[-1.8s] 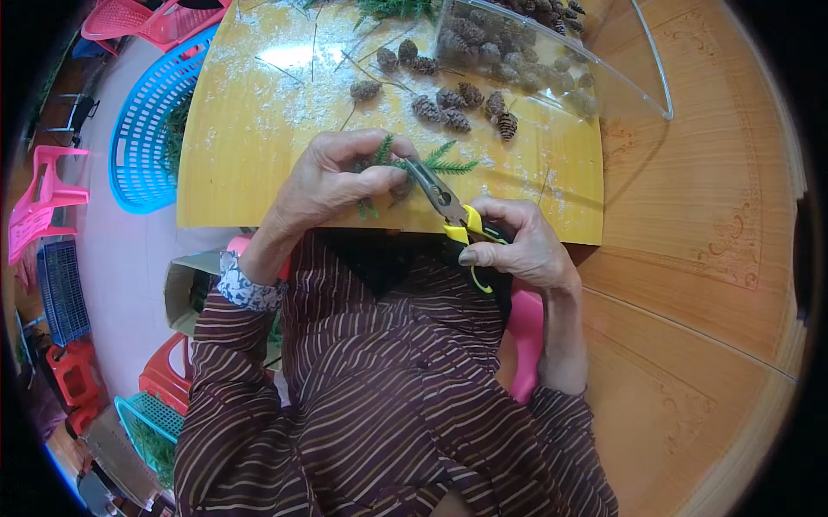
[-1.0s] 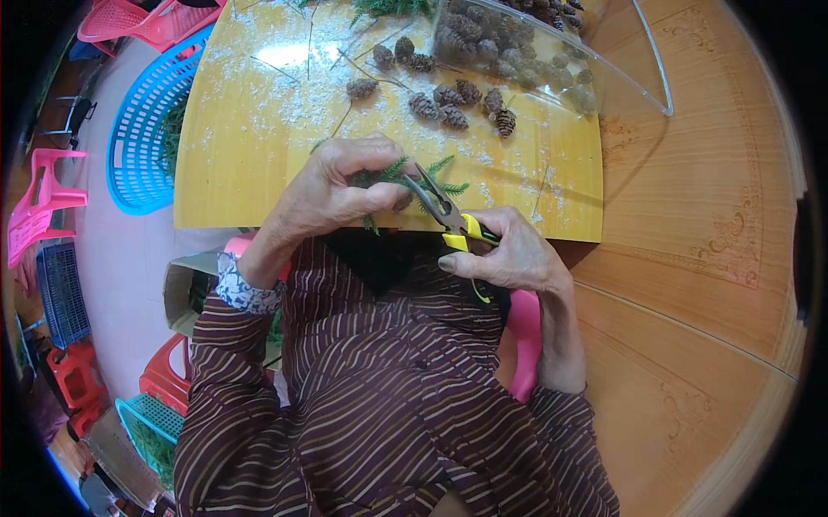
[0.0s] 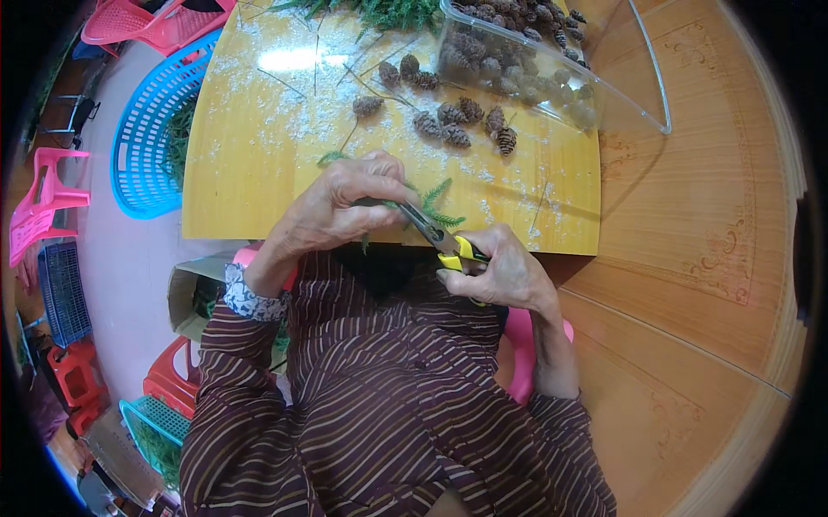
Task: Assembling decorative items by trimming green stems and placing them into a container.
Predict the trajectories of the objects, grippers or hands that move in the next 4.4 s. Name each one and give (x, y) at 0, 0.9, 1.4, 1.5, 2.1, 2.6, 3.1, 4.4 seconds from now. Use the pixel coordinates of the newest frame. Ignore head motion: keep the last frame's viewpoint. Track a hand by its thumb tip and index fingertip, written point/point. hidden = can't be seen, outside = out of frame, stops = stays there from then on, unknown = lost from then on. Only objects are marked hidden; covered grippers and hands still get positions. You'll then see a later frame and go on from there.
yellow and black needle-nose pliers: (452, 248) (462, 210) (461, 214) (460, 215) (462, 213) (472, 212) (463, 221) (439, 149)
green sprig with pine cone attached: (405, 207) (393, 176) (364, 140) (268, 102) hidden hidden hidden hidden
brown pine cone on wire: (507, 141) (507, 141) (507, 141) (507, 141) (507, 141) (507, 141) (508, 136) (441, 194)
left hand: (393, 220)/(411, 203) (377, 167)/(390, 153) (347, 129)/(365, 113) (252, 98)/(272, 78) (346, 87)/(355, 72) (433, 118)/(445, 100) (500, 159)/(514, 146) (429, 221)/(452, 157)
right hand: (447, 278)/(458, 266) (458, 227)/(459, 236) (464, 236)/(465, 240) (460, 236)/(459, 240) (452, 239)/(454, 238) (456, 239)/(451, 238) (446, 252)/(445, 240) (442, 164)/(435, 164)

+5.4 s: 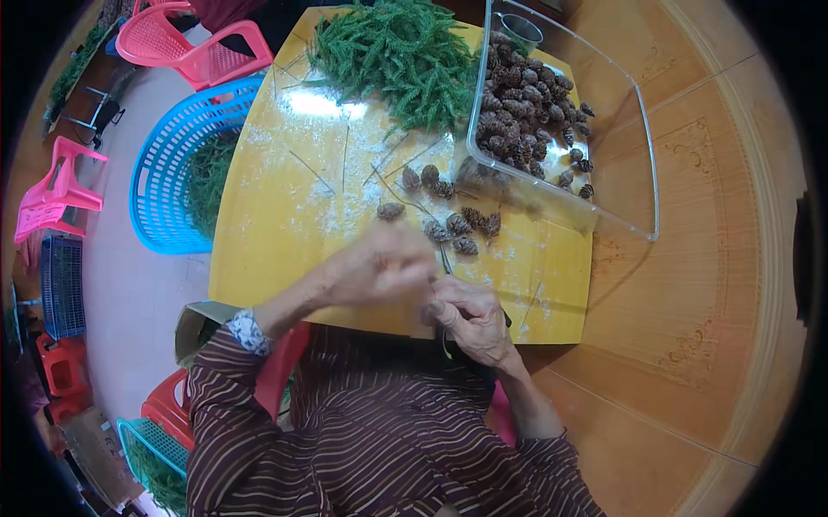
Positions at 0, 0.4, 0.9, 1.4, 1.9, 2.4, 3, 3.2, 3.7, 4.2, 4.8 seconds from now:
green fir sprig: hidden hidden (394, 93) (371, 261) (422, 270) (425, 262) (432, 268) (429, 284) (433, 255) (417, 272) (439, 268)
brown pine cone on wire: (431, 314) (427, 317) (428, 316) (464, 299) (449, 308) (455, 308) (472, 294) (471, 299) (460, 302) (464, 301) (459, 306)
left hand: (423, 262)/(418, 259) (402, 100)/(389, 103) (342, 109)/(357, 112) (332, 212)/(373, 207) (379, 233)/(410, 226) (364, 227)/(394, 226) (389, 258)/(403, 233) (390, 277)/(416, 243) (379, 241)/(403, 236) (384, 254)/(403, 259) (392, 258)/(399, 251)
right hand: (427, 312)/(422, 312) (426, 309)/(417, 308) (429, 308)/(417, 309) (484, 280)/(453, 284) (459, 296)/(439, 294) (464, 293)/(445, 293) (491, 267)/(467, 278) (488, 271)/(461, 282) (476, 282)/(452, 287) (482, 284)/(455, 285) (441, 307)/(442, 295)

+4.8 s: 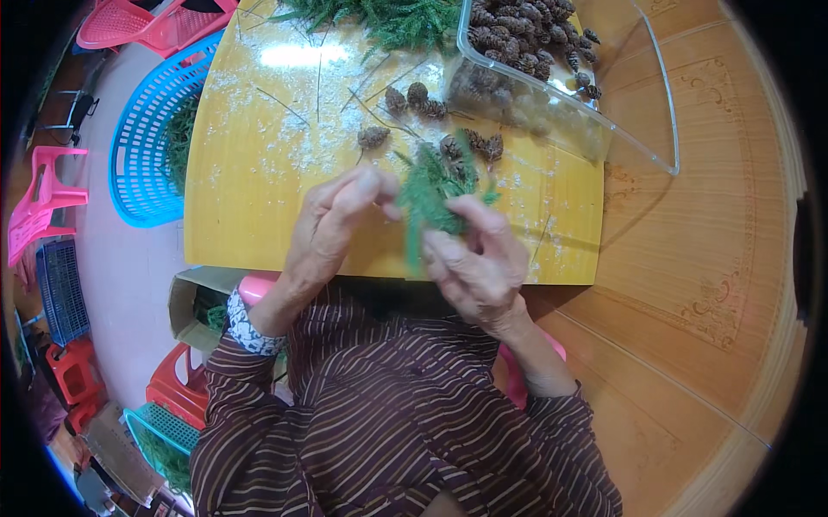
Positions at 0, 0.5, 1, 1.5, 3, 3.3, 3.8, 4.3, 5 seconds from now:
green fir sprig: (433, 196) (423, 208) (446, 185) (419, 219) (432, 229) (432, 226) (414, 223) (407, 213) (421, 242)
brown pine cone on wire: (459, 240) (454, 245) (452, 250) (449, 256) (482, 226) (477, 222) (474, 222) (470, 223) (477, 233)
left hand: (376, 187)/(385, 180) (391, 204)/(402, 192) (395, 229)/(398, 199) (401, 218)/(413, 216) (401, 210)/(418, 216) (406, 227)/(417, 228) (406, 213)/(404, 227) (370, 184)/(383, 197) (388, 230)/(399, 240)
right hand: (439, 243)/(439, 227) (460, 226)/(448, 218) (449, 231)/(446, 218) (449, 248)/(439, 240) (503, 194)/(477, 204) (511, 190)/(480, 189) (433, 240)/(430, 224) (479, 222)/(479, 206) (477, 231)/(479, 214)

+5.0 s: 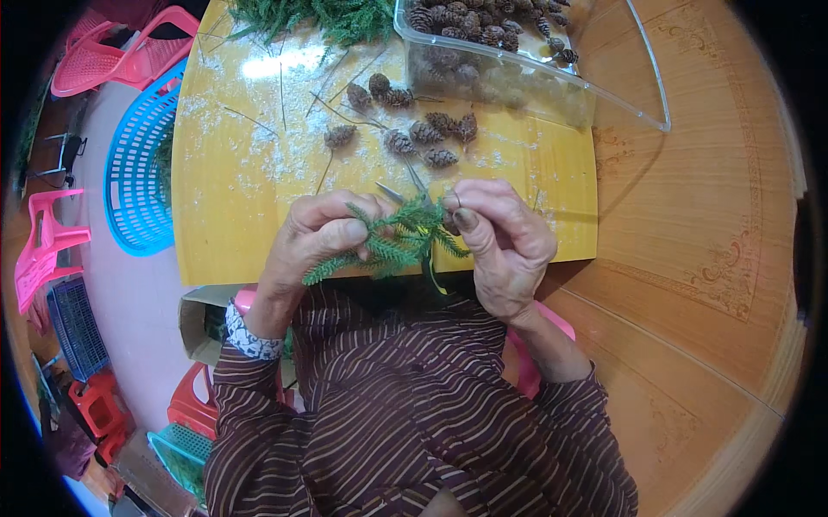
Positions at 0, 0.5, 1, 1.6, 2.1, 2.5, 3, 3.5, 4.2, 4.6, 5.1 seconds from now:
green fir sprig: (395, 237) (390, 222) (399, 239) (395, 256) (397, 255) (400, 250) (407, 248) (407, 263) (396, 283) (402, 270) (385, 302)
brown pine cone on wire: (453, 220) hidden hidden hidden hidden hidden hidden (414, 263) hidden hidden (387, 296)
left hand: (359, 228)/(375, 237) (363, 208)/(372, 212) (384, 224)/(391, 234) (390, 234)/(397, 244) (389, 242)/(395, 245) (404, 245)/(409, 225) (411, 243)/(416, 223) (402, 250)/(409, 244) (396, 269)/(406, 261) (408, 251)/(415, 245) (391, 273)/(398, 270)
right hand: (453, 217)/(452, 199) (430, 226)/(424, 208) (429, 234)/(422, 212) (419, 230)/(409, 213) (413, 240)/(402, 221) (420, 230)/(415, 203) (420, 228)/(424, 200) (418, 227)/(415, 221) (415, 260)/(410, 255) (417, 237)/(409, 219) (408, 277)/(392, 249)

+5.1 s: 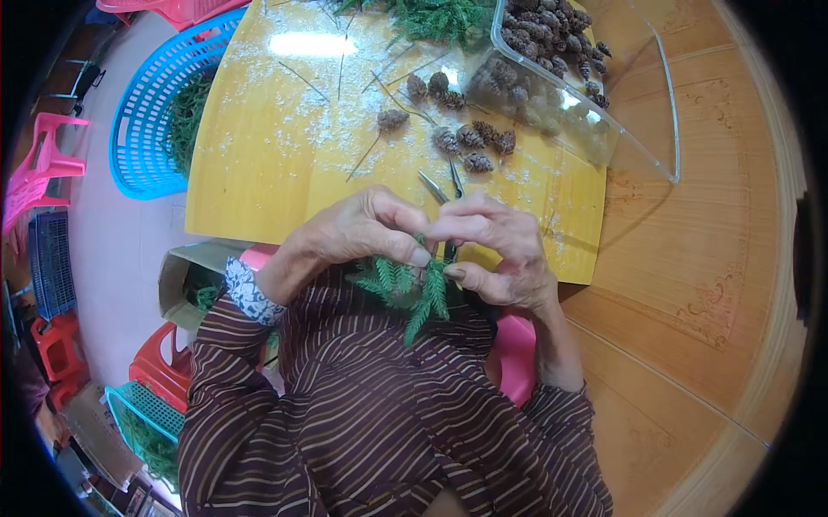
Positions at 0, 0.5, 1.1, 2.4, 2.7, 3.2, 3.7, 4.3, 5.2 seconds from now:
yellow and black needle-nose pliers: (454, 207) (454, 207) (454, 207) (454, 207) (454, 207) (454, 207) (454, 207) (454, 207) (479, 224)
green fir sprig: (411, 284) (409, 284) (407, 292) (413, 269) (408, 284) (397, 297) (414, 253) (414, 246) (409, 248)
brown pine cone on wire: (414, 278) (411, 280) (407, 282) hidden (409, 267) (393, 287) (418, 244) (418, 237) (406, 238)
left hand: (419, 258)/(424, 257) (419, 267)/(416, 267) (422, 255)/(432, 256) (422, 251)/(428, 248) (417, 244)/(428, 246) (406, 259)/(419, 260) (417, 224)/(426, 226) (413, 217)/(420, 216) (408, 216)/(413, 218)
right hand: (442, 262)/(435, 232) (428, 261)/(448, 248) (442, 246)/(442, 223) (431, 228)/(452, 228) (446, 217)/(449, 201) (418, 246)/(430, 228) (443, 200)/(465, 213) (452, 266)/(484, 199) (480, 255)/(498, 207)

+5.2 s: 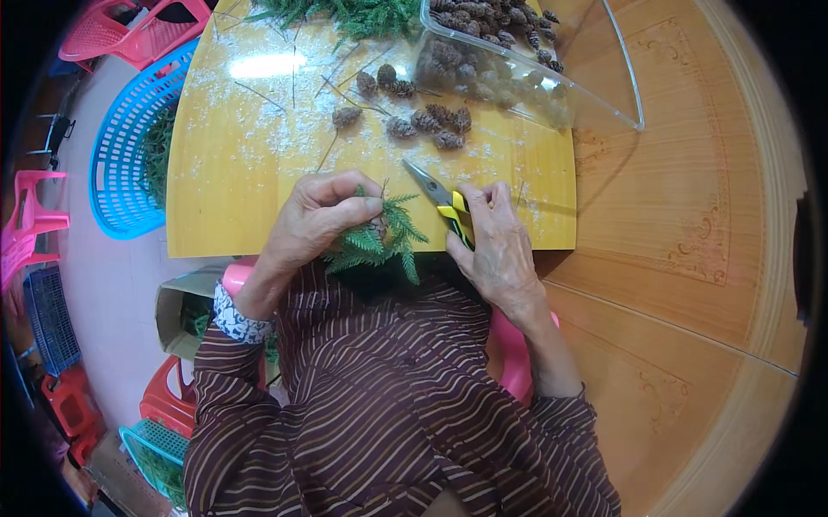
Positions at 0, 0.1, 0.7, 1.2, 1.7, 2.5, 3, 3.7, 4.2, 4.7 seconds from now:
yellow and black needle-nose pliers: (450, 204) (455, 202) (450, 217) (449, 216) (446, 229) (427, 253) (433, 252) (434, 262) stops
green fir sprig: (380, 237) (380, 237) (379, 239) (377, 240) (376, 229) (365, 239) (364, 240) (368, 253) stops
left hand: (374, 205)/(380, 207) (373, 205)/(379, 207) (377, 204)/(383, 207) (379, 210)/(385, 210) (374, 213)/(377, 203) (368, 221)/(370, 211) (361, 221)/(366, 211) (369, 240)/(380, 225) (366, 243)/(378, 230) (375, 236)/(384, 223)
right hand: (457, 236)/(466, 185) (458, 225)/(471, 192) (442, 230)/(471, 208) (442, 226)/(466, 212) (438, 246)/(459, 232) (445, 252)/(436, 280) (441, 276)/(423, 261) (429, 302)/(426, 282) (427, 299)/(434, 288) (422, 291)/(433, 286)

